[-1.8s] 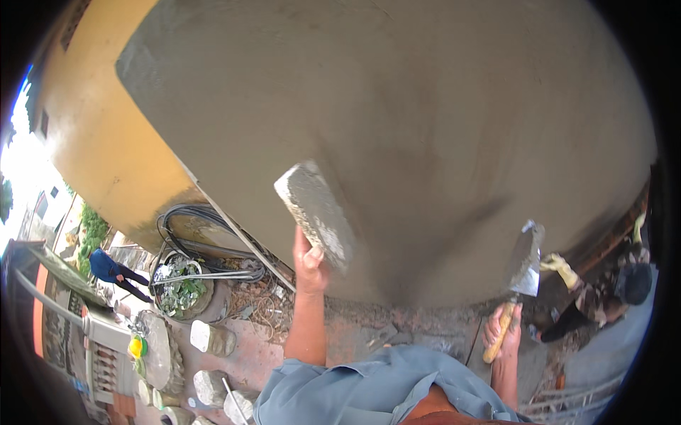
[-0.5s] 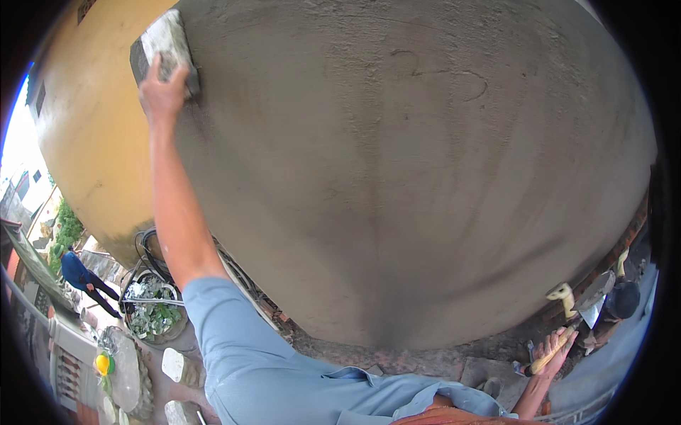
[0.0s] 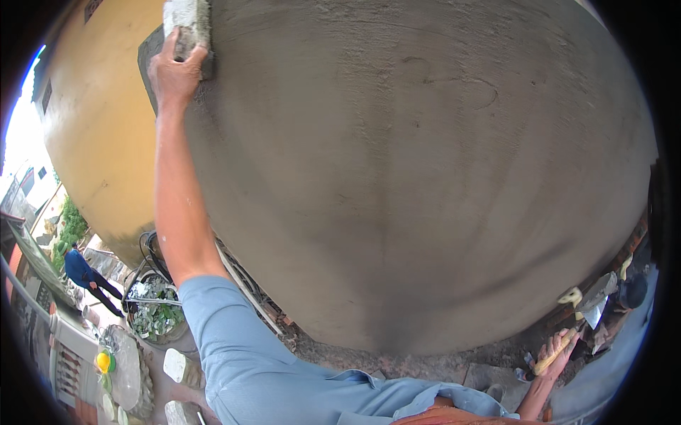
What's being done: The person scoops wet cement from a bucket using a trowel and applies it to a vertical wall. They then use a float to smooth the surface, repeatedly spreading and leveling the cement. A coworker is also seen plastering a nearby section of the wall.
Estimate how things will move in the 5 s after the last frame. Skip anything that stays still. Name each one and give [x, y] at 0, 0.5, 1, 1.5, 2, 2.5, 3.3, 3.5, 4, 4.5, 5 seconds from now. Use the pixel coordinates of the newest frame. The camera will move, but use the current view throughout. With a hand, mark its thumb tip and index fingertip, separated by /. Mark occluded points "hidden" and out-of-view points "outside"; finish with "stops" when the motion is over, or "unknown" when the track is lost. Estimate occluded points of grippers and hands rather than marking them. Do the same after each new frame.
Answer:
white rectangular plastering float: [187, 32] [159, 30] [165, 33] [212, 35] [215, 15] [171, 37] [159, 77] [200, 56] [203, 90] outside outside
pointed steel trowel with wooden handle: [588, 311] [590, 316] [591, 316] [588, 310] [592, 312] [592, 316] [535, 303] [553, 312] [562, 309] stops
left hand: [194, 47]/[168, 35] [169, 48]/[145, 49] [176, 57]/[156, 46] [214, 49]/[182, 25] [229, 21]/[201, 8] [183, 44]/[156, 42] [180, 83]/[172, 73] [215, 84]/[193, 65] [218, 91]/[186, 89] outside outside
right hand: [577, 335]/[565, 332] [578, 337]/[567, 333] [581, 335]/[570, 331] [578, 333]/[566, 330] [580, 335]/[568, 332] [582, 336]/[572, 332] [535, 321]/[518, 326] [549, 332]/[539, 332] [557, 332]/[546, 333] stops

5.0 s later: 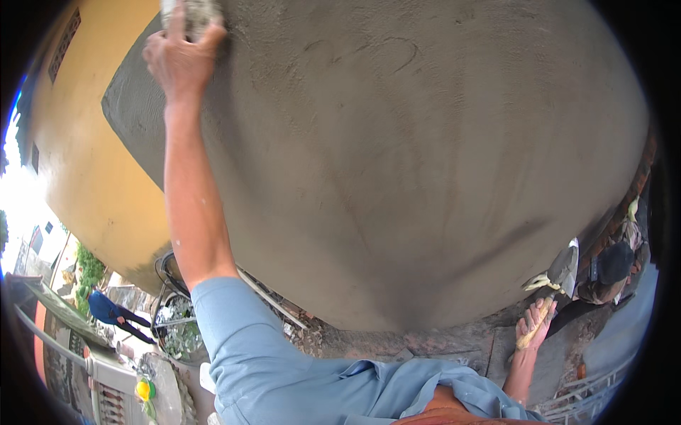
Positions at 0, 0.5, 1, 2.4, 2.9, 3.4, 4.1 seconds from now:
white rectangular plastering float: [193, 13] [141, 61] [115, 109] [164, 92] [288, 24] [404, 42] [270, 74]
pointed steel trowel with wooden handle: [560, 279] [569, 282] [576, 281] [575, 283] stops
left hand: [208, 32]/[173, 15] [161, 67]/[134, 69] [125, 109]/[110, 117] [178, 124]/[150, 101] [283, 75]/[276, 29] [384, 76]/[385, 36] [298, 87]/[263, 58]

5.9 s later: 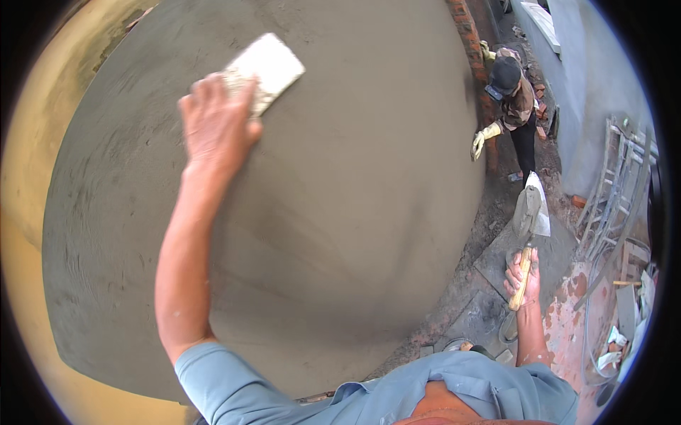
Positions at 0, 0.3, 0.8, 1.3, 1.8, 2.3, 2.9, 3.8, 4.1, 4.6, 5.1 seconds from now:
white rectangular plastering float: [255, 80] [204, 1] [219, 62] [265, 178] [309, 190] [78, 284] [135, 315] [87, 379] [107, 360] [168, 417] [131, 388]
pointed steel trowel with wooden handle: [530, 223] [532, 220] [537, 223] [531, 217] [524, 215] [523, 207] [518, 204] stops
left hand: [240, 107]/[247, 65] [211, 24]/outside [220, 100]/[219, 60] [241, 212]/[253, 175] [287, 216]/[311, 185] [124, 273]/[84, 274] [165, 316]/[125, 326] [94, 370]/[87, 382] [127, 360]/[106, 373] [165, 411]/[167, 420] [138, 381]/[133, 394]
right hand: [537, 248]/[519, 260] [538, 248]/[520, 259] [541, 249]/[524, 259] [537, 242]/[521, 256] [534, 240]/[519, 254] [532, 232]/[518, 247] [528, 227]/[515, 245] [530, 226]/[518, 245] [532, 222]/[519, 240] [532, 222]/[519, 242] [531, 226]/[519, 246]

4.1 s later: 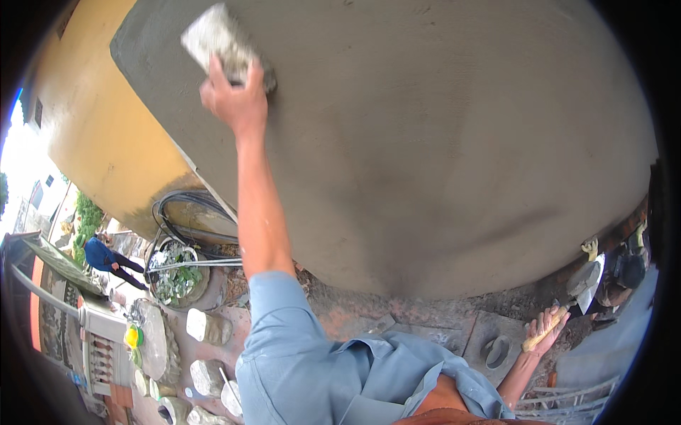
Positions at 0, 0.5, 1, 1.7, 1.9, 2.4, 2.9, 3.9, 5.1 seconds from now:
white rectangular plastering float: [226, 50] [189, 154] [208, 94] [281, 142] [322, 31] [278, 141] [493, 107] outside [447, 0]
pointed steel trowel with wooden handle: [580, 292] [582, 289] [579, 291] [578, 290] [580, 292] [577, 294] [575, 296] [570, 297] [565, 288]
left hand: [248, 65]/[206, 60] [197, 145]/[184, 156] [227, 91]/[199, 101] [299, 143]/[263, 150] [366, 67]/[315, 48] [301, 140]/[263, 139] [468, 131]/[490, 105] [325, 15]/outside [441, 54]/[400, 8]

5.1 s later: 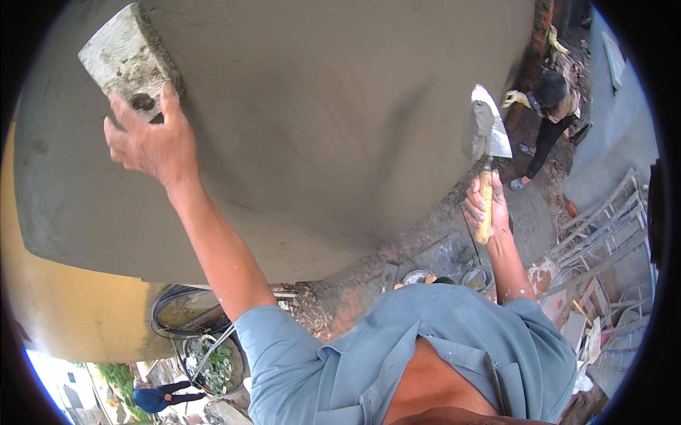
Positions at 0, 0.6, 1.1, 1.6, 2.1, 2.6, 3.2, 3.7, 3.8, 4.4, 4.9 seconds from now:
white rectangular plastering float: [131, 64] [150, 62] [150, 62] [150, 62] outside outside [476, 176] [489, 176] [488, 175] [487, 169] [484, 164]
pointed steel trowel with wooden handle: [487, 147] [463, 166] [457, 168] [434, 181] [417, 195] [419, 195] [436, 165] [432, 158] [420, 177] [386, 154] [448, 168]
left hand: [173, 90]/[123, 95] [444, 238]/[447, 248] [448, 235]/[446, 239] [443, 245]/[441, 247] [439, 249]/[436, 256] [440, 250]/[436, 257] [430, 231]/[420, 230] [424, 233]/[415, 227] [427, 244]/[422, 234] [383, 245]/[383, 231] [418, 225]/[414, 199]
right hand: [498, 172]/[477, 188] [469, 189]/[448, 205] [453, 200]/[433, 212] [468, 2]/outside outside unknown

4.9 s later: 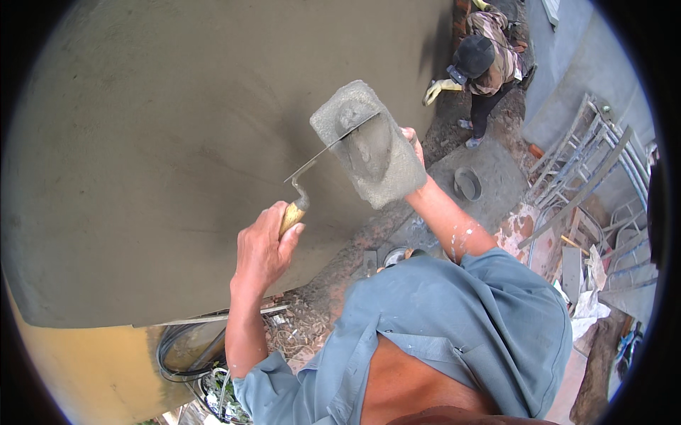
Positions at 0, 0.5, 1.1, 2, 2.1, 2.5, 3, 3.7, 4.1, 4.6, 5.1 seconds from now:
white rectangular plastering float: [368, 143] [367, 149] [368, 144] [381, 143] [379, 143] [374, 141] [378, 145] [381, 146] [383, 147] [372, 149] [343, 161]
pointed steel trowel with wooden handle: [314, 165] [175, 10] [25, 125] hidden hidden [12, 205] [93, 29] [45, 143] [146, 31] [308, 132] [222, 234]
left hand: [298, 229]/[284, 207] [181, 97]/[157, 89] [37, 151]/[55, 155] [35, 108]/[54, 112] [46, 95]/[64, 106] [22, 216]/[37, 217] [94, 43]/[110, 59] [56, 157]/[74, 151] [156, 51]/[163, 70] [284, 175]/[303, 187] [245, 288]/[237, 280]
right hand: [402, 130]/[376, 122] [401, 135]/[360, 126] [398, 130]/[367, 121] [413, 136]/[389, 124] [413, 135]/[387, 122] [403, 131]/[380, 122] [412, 139]/[388, 126] [416, 140]/[392, 127] [416, 140]/[394, 128] [403, 134]/[360, 129] [366, 140]/[321, 142]

